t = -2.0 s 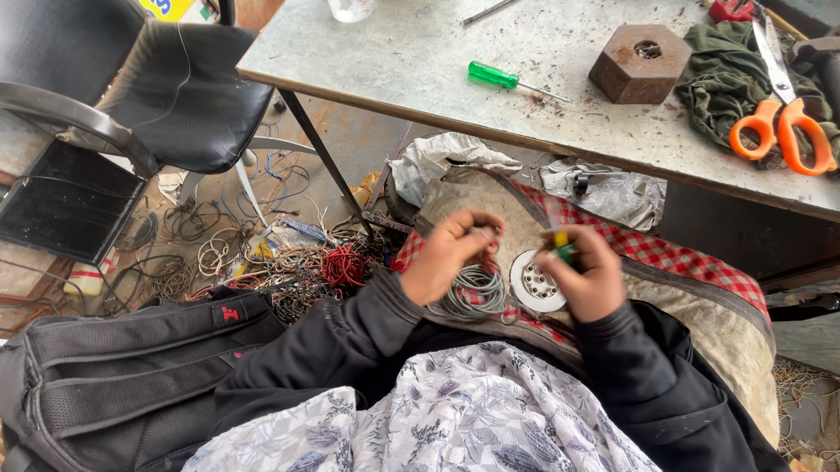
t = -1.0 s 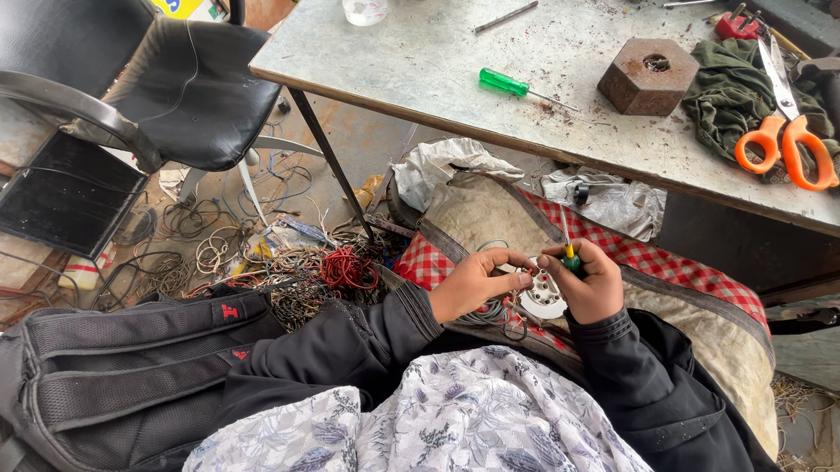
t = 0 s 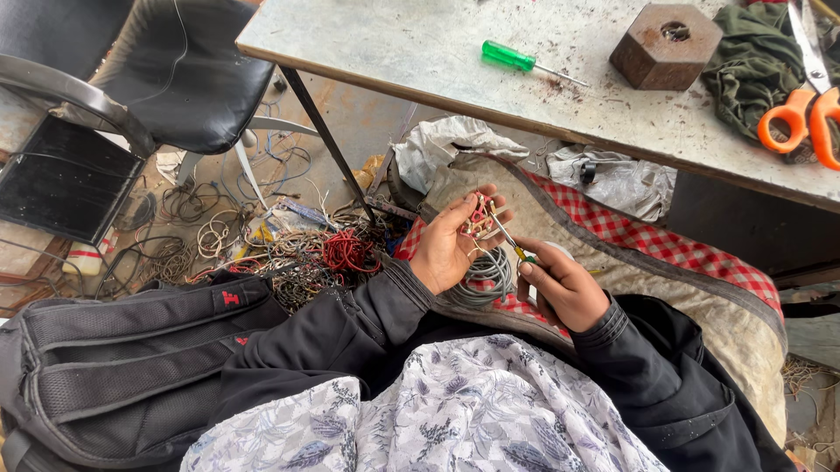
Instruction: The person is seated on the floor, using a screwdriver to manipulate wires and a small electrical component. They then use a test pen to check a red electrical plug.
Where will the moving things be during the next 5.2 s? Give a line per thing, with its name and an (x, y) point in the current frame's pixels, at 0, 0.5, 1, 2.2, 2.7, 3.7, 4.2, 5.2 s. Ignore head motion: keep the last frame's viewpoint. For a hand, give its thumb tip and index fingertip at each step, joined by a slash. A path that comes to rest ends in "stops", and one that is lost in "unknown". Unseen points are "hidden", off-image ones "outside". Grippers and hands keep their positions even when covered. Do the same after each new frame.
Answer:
green screwdriver with yellow collar: (520, 253) (520, 254) (519, 253) (518, 251) (521, 252) (570, 231) (566, 248) (586, 236)
small red electrical component: (480, 219) (477, 219) (487, 222) (484, 219) (489, 232) (505, 241) (521, 252) (538, 256)
left hand: (467, 199)/(491, 193) (467, 197)/(493, 194) (474, 196)/(498, 196) (471, 196)/(495, 191) (487, 215)/(500, 196) (518, 244)/(523, 234) (526, 256)/(537, 252) (525, 256)/(546, 246)
right hand: (526, 265)/(509, 242) (528, 262)/(511, 244) (525, 263)/(509, 245) (524, 261)/(507, 243) (529, 257)/(511, 243) (538, 250)/(553, 221) (541, 251)/(551, 249) (562, 240)/(562, 243)

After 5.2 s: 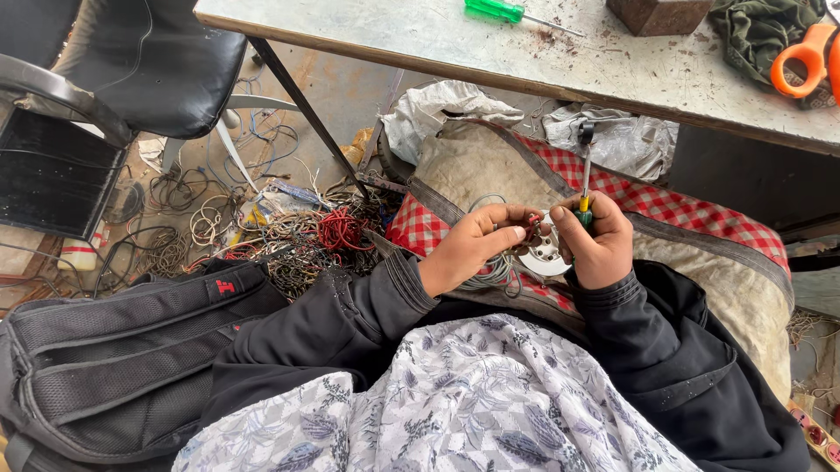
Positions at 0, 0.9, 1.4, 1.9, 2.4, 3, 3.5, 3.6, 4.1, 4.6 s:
green screwdriver with yellow collar: (584, 205) (522, 226) (524, 232) (530, 233) (520, 233) (535, 226) (516, 250) (514, 252) (508, 265) (509, 271)
small red electrical component: (534, 229) (476, 202) (475, 203) (479, 200) (482, 200) (485, 200) (472, 201) (469, 201) (464, 196) (461, 195)
left hand: (520, 231)/(543, 218) (469, 175)/(495, 171) (471, 176)/(501, 173) (477, 183)/(503, 175) (479, 186)/(503, 181) (469, 179)/(490, 174) (469, 162)/(505, 162) (460, 163)/(498, 165) (446, 154)/(502, 158) (446, 157)/(501, 153)
right hand: (559, 211)/(559, 214) (526, 237)/(511, 218) (540, 230)/(504, 225) (547, 229)/(510, 226) (519, 251)/(515, 216) (534, 236)/(527, 218) (528, 255)/(506, 243) (522, 262)/(502, 245) (525, 260)/(493, 257) (526, 260)/(487, 269)

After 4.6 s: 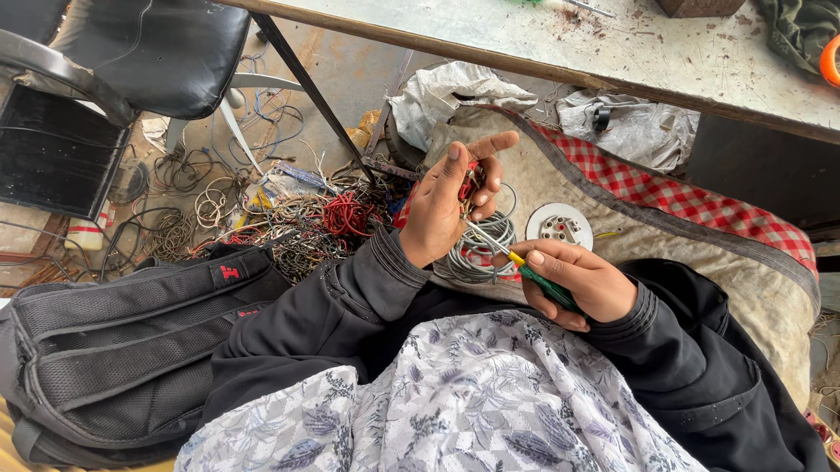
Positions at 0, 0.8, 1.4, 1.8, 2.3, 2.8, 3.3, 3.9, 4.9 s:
green screwdriver with yellow collar: (520, 264) (522, 253) (499, 271) (513, 255) (580, 236) (555, 233) (561, 222) (550, 231) (541, 250)
small red electrical component: (470, 185) (460, 212) (454, 229) (484, 223) (524, 214) (538, 224) (524, 230) (527, 230) (485, 208)
left hand: (455, 145)/(512, 140) (497, 162)/(543, 161) (449, 194)/(462, 207) (458, 178)/(476, 183) (520, 186)/(539, 180) (534, 218)/(538, 207) (520, 233)/(524, 224) (511, 229)/(519, 222) (471, 191)/(484, 188)
right hand: (538, 252)/(497, 261) (532, 269)/(517, 247) (508, 296)/(495, 259) (538, 292)/(514, 248) (544, 247)/(545, 232) (533, 241)/(538, 235) (540, 237)/(538, 235) (532, 249)/(533, 239) (562, 252)/(524, 239)

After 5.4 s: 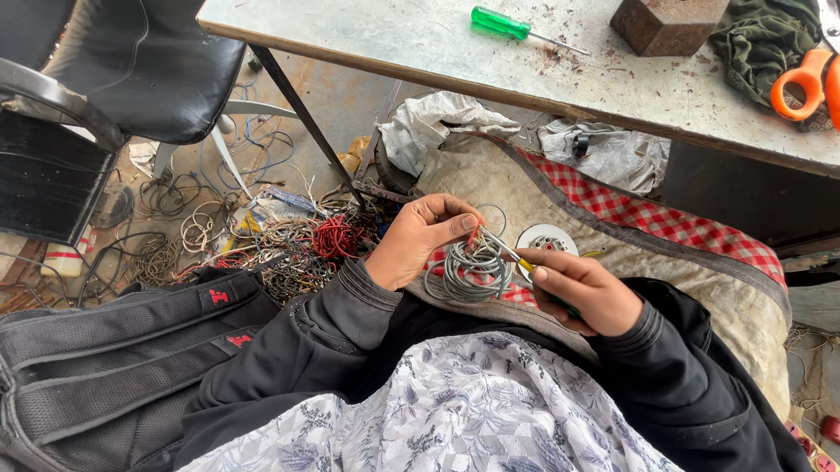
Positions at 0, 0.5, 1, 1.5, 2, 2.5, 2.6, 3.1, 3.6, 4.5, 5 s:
green screwdriver with yellow collar: (529, 269) (527, 269) (540, 262) (547, 260) (567, 245) (552, 238) (541, 248) (517, 270) (526, 244) (540, 242) (544, 248)
small red electrical component: (474, 235) (471, 235) (481, 226) (515, 266) (519, 256) (509, 247) (510, 245) (486, 245) (497, 272) (457, 205) (478, 242)
left hand: (469, 220)/(475, 218) (469, 216)/(478, 218) (469, 219)/(477, 213) (508, 265)/(514, 251) (523, 278)/(535, 244) (494, 228)/(519, 239) (497, 229)/(517, 238) (500, 246)/(491, 235) (493, 270)/(487, 270) (447, 188)/(463, 200) (474, 224)/(490, 229)
right hand: (543, 271)/(514, 255) (527, 289)/(512, 248) (537, 284)/(539, 258) (521, 293)/(536, 259) (542, 279)/(542, 258) (526, 280)/(526, 256) (514, 288)/(516, 266) (499, 289)/(497, 287) (510, 259)/(502, 254) (516, 254)/(509, 252) (517, 266)/(516, 257)

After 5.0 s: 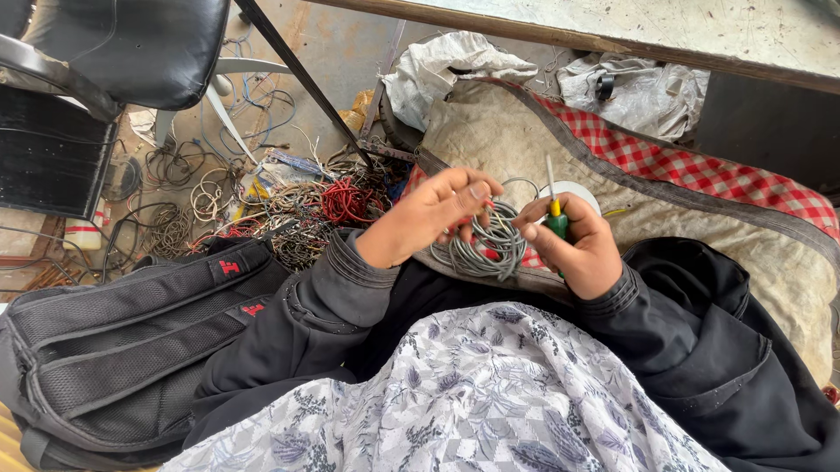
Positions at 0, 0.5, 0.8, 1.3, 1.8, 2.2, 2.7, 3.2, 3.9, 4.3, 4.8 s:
green screwdriver with yellow collar: (555, 212) (531, 230) (495, 281) (508, 243) (520, 212) (830, 23) outside stops
small red electrical component: (482, 210) (491, 244) (477, 177) (451, 60) outside outside stops
coil of grey wire: (486, 244) (486, 244) (486, 244) (496, 231) (495, 244) (496, 245) (494, 190) (501, 165) (494, 229) (534, 251) (510, 237)
left hand: (479, 190)/(497, 193) (497, 218)/(497, 240) (465, 287)/(458, 298) (319, 166)/(345, 178) outside (475, 232)/(508, 213) (481, 203)/(485, 178) (478, 183)/(494, 157) (496, 216)/(501, 198) (512, 247)/(527, 215) (512, 221)/(509, 196)
right hand: (529, 231)/(527, 221) (514, 253)/(510, 245) (479, 306)/(478, 297) (489, 272)/(491, 275) (520, 220)/(500, 227) (790, 72)/(819, 11) (725, 66)/(778, 7) (520, 204)/(529, 140) (526, 211)/(541, 170) (563, 160)/(564, 117) (517, 208)/(508, 207)

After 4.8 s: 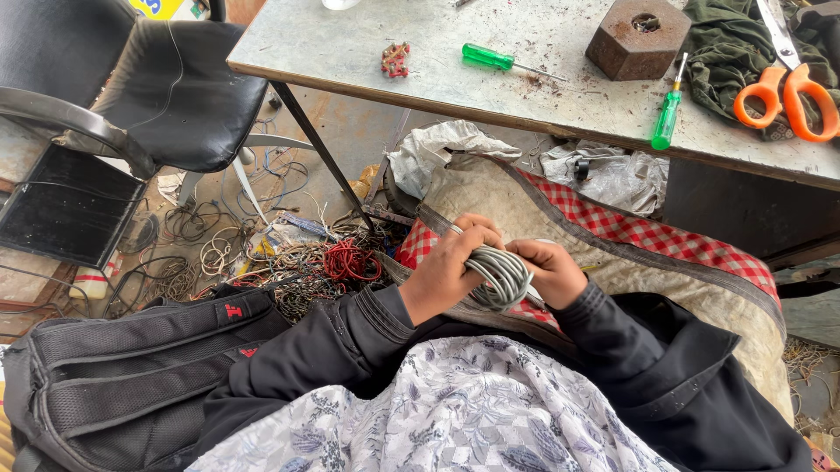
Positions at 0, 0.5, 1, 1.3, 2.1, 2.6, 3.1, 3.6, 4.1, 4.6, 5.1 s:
coil of grey wire: (497, 277) (494, 271) (490, 259) (489, 259) (487, 257) (489, 282) (498, 287) (496, 269) (501, 268) (470, 228) (499, 246)
left hand: (501, 271)/(499, 249) (494, 260)/(490, 246) (492, 260)/(493, 257) (487, 252)/(496, 255) (477, 234)/(487, 256) (500, 255)/(503, 258) (505, 290)/(500, 261) (497, 270)/(501, 239) (500, 268)/(506, 241) (461, 210)/(463, 202) (493, 238)/(487, 226)
right hand: (506, 262)/(498, 261) (527, 248)/(512, 254) (504, 267)/(511, 211) (509, 261)/(504, 222) (501, 269)/(503, 255) (522, 270)/(526, 258) (517, 251)/(518, 241) (496, 288)/(498, 257) (505, 276)/(498, 265) (503, 269)/(507, 217) (501, 264)/(506, 228)

